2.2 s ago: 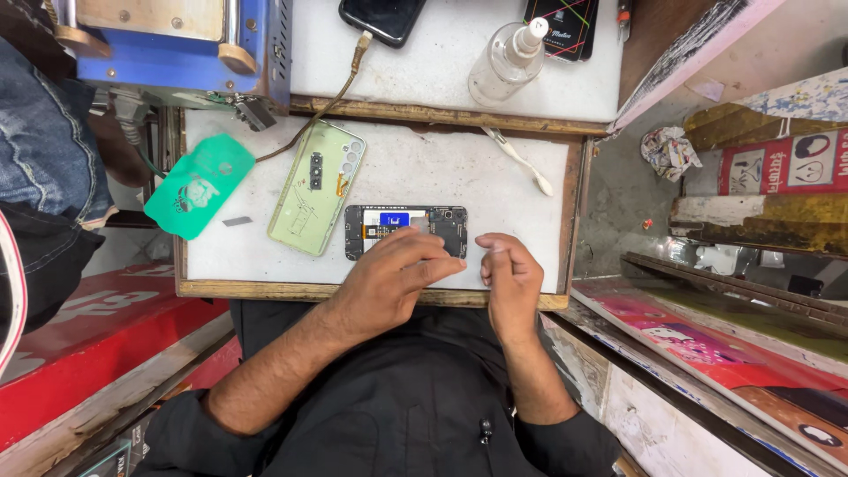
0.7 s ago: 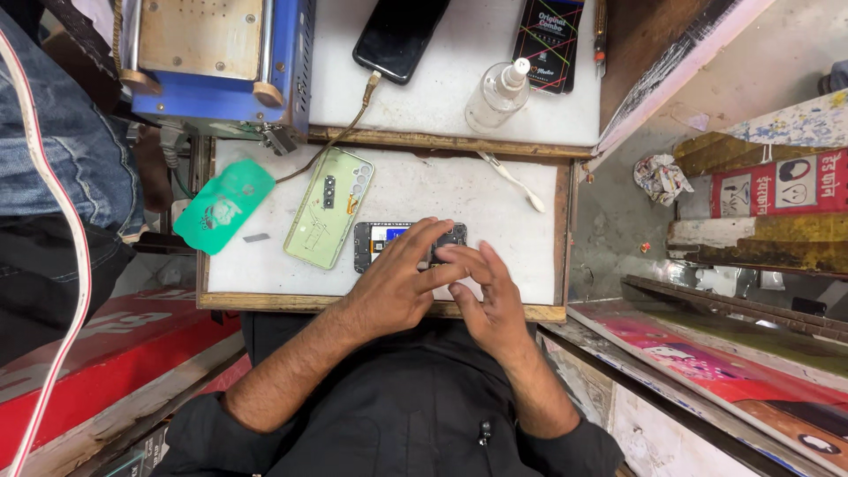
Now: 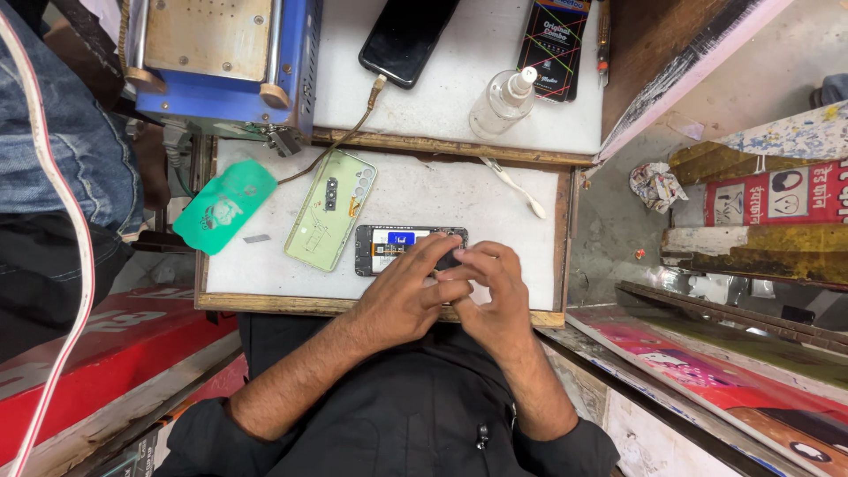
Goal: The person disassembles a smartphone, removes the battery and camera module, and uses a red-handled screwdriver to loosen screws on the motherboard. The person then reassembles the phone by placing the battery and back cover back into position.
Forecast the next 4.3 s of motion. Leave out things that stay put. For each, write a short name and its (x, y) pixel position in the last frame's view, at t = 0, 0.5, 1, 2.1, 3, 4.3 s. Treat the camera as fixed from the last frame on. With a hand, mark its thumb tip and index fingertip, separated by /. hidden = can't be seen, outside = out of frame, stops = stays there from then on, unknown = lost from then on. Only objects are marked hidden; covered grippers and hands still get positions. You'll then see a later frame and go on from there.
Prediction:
left hand: (441, 292)/(464, 283) (443, 294)/(467, 282) (442, 293)/(467, 278) (443, 288)/(466, 273) (304, 218)/(250, 191) (312, 231)/(253, 203)
right hand: (452, 285)/(462, 247) (455, 286)/(461, 251) (458, 284)/(459, 248) (454, 278)/(471, 269) (483, 264)/(487, 251) (483, 266)/(482, 256)

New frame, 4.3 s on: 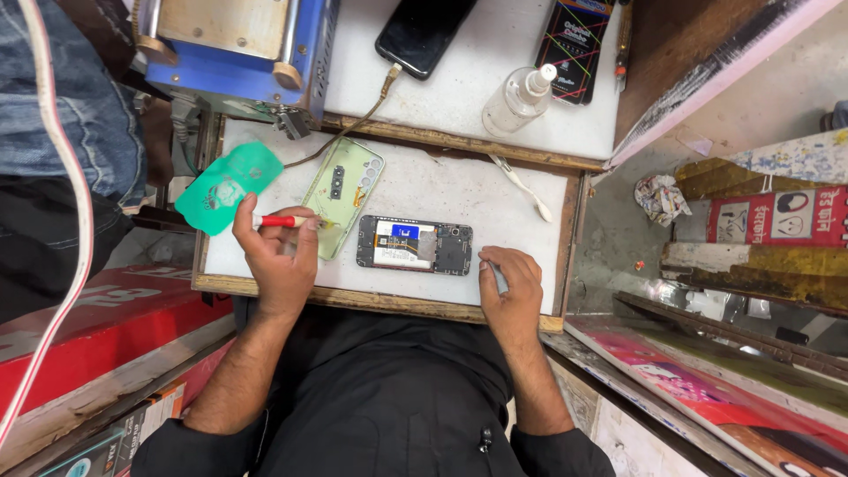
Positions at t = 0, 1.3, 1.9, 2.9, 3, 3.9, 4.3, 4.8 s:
red-handled screwdriver: (284, 221) (437, 245) (481, 270) hidden hidden hidden hidden hidden
left hand: (315, 217)/(256, 185) (455, 256)/(443, 211) (469, 285)/(489, 267) (489, 292)/(536, 297) (480, 303)/(533, 298) (483, 288)/(530, 278) (490, 299)/(525, 287) (489, 300)/(520, 289)
right hand: (485, 266)/(485, 256) (492, 281)/(475, 256) (490, 282)/(478, 256) (484, 284)/(481, 260) (482, 285)/(480, 263) (487, 277)/(480, 249) stops

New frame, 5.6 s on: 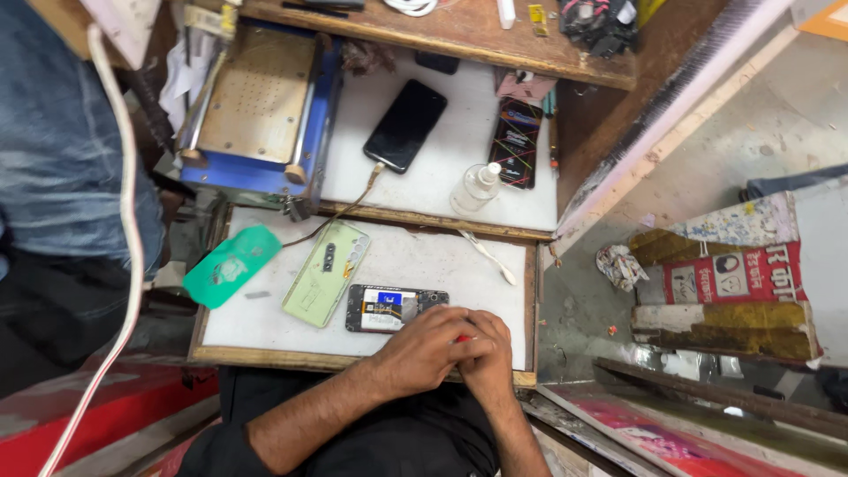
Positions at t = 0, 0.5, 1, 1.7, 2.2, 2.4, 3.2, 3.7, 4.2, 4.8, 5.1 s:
red-handled screwdriver: (462, 339) (397, 312) (243, 277) (260, 259) (253, 265) (257, 266) (404, 272) (405, 271) (403, 272) (413, 285) (412, 291)
left hand: (461, 353)/(493, 346) (416, 301)/(413, 278) (267, 265)/(220, 235) (284, 252)/(242, 220) (270, 256)/(231, 224) (276, 257)/(236, 226) (416, 274)/(402, 237) (417, 275)/(403, 237) (415, 274)/(401, 236) (424, 288)/(411, 249) (421, 296)/(407, 258)
right hand: (456, 338)/(454, 319) (456, 336)/(451, 311) (424, 336)/(434, 282) (428, 328)/(436, 287) (435, 320)/(439, 288) (436, 320)/(439, 288) (441, 319)/(448, 282) (438, 319)/(450, 283) (439, 319)/(449, 284) (439, 319)/(443, 309) (440, 321)/(445, 316)

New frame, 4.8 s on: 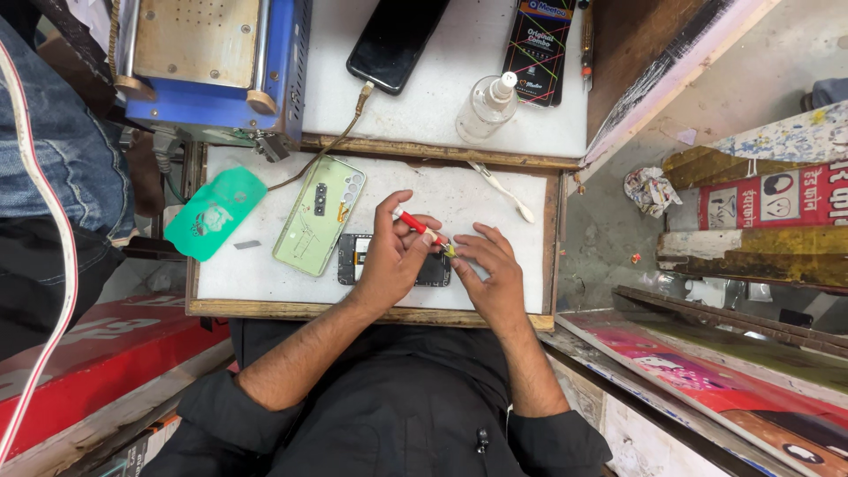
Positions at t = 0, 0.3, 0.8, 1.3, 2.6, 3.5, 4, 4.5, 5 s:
red-handled screwdriver: (419, 227) (418, 233) (434, 248) (439, 253) (430, 247) (425, 242) (434, 234) stops
left hand: (431, 230)/(415, 185) (429, 239)/(410, 196) (442, 258)/(433, 219) (445, 261)/(440, 228) (443, 256)/(427, 217) (441, 250)/(422, 215) (452, 242)/(440, 210) stops
right hand: (451, 262)/(455, 251) (453, 264)/(458, 258) (457, 268)/(460, 262) (457, 266)/(458, 262) (456, 267)/(459, 261) (446, 270)/(458, 244) (443, 270)/(460, 224) stops

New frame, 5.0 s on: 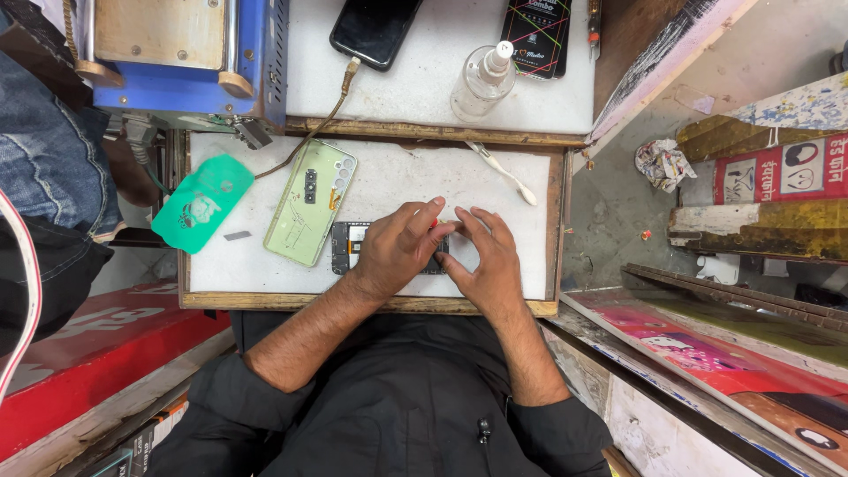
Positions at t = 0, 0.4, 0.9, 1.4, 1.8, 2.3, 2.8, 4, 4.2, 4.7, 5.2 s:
red-handled screwdriver: (433, 224) hidden hidden hidden hidden hidden hidden hidden hidden hidden (398, 212)
left hand: (452, 230)/(438, 199) (453, 231)/(449, 203) (441, 235)/(474, 219) (448, 229)/(478, 204) (453, 241)/(477, 214) (461, 240)/(484, 208) (440, 237)/(481, 205) (444, 241)/(483, 214) (433, 246)/(474, 209) (436, 247)/(478, 209) (410, 224)/(383, 168)
right hand: (441, 258)/(458, 211) (443, 258)/(459, 210) (444, 257)/(461, 220) (445, 256)/(463, 219) (445, 254)/(461, 224) (446, 258)/(460, 216) (462, 231)/(455, 205) (470, 223)/(476, 172) (459, 224)/(469, 171) (458, 225)/(473, 177) (459, 193)/(488, 130)

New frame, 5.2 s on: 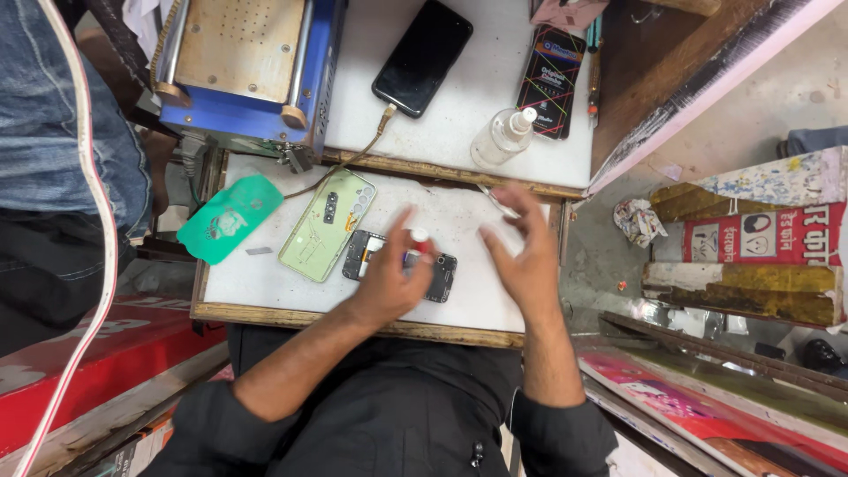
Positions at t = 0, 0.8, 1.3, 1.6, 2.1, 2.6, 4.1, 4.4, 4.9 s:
red-handled screwdriver: (420, 245) (367, 277) (238, 255) (260, 208) (267, 220) (381, 269) (400, 281) stops
left hand: (428, 256)/(412, 205) (356, 303)/(356, 271) (261, 248)/(234, 237) (281, 203)/(223, 162) (293, 221)/(243, 183) (395, 281)/(370, 235) (414, 293)/(397, 255) stops
right hand: (477, 233)/(509, 181) (486, 183)/(510, 151) (437, 305)/(460, 251) (441, 310)/(460, 267) (445, 309)/(457, 260) (429, 304)/(436, 281) (431, 298)/(434, 290) stops

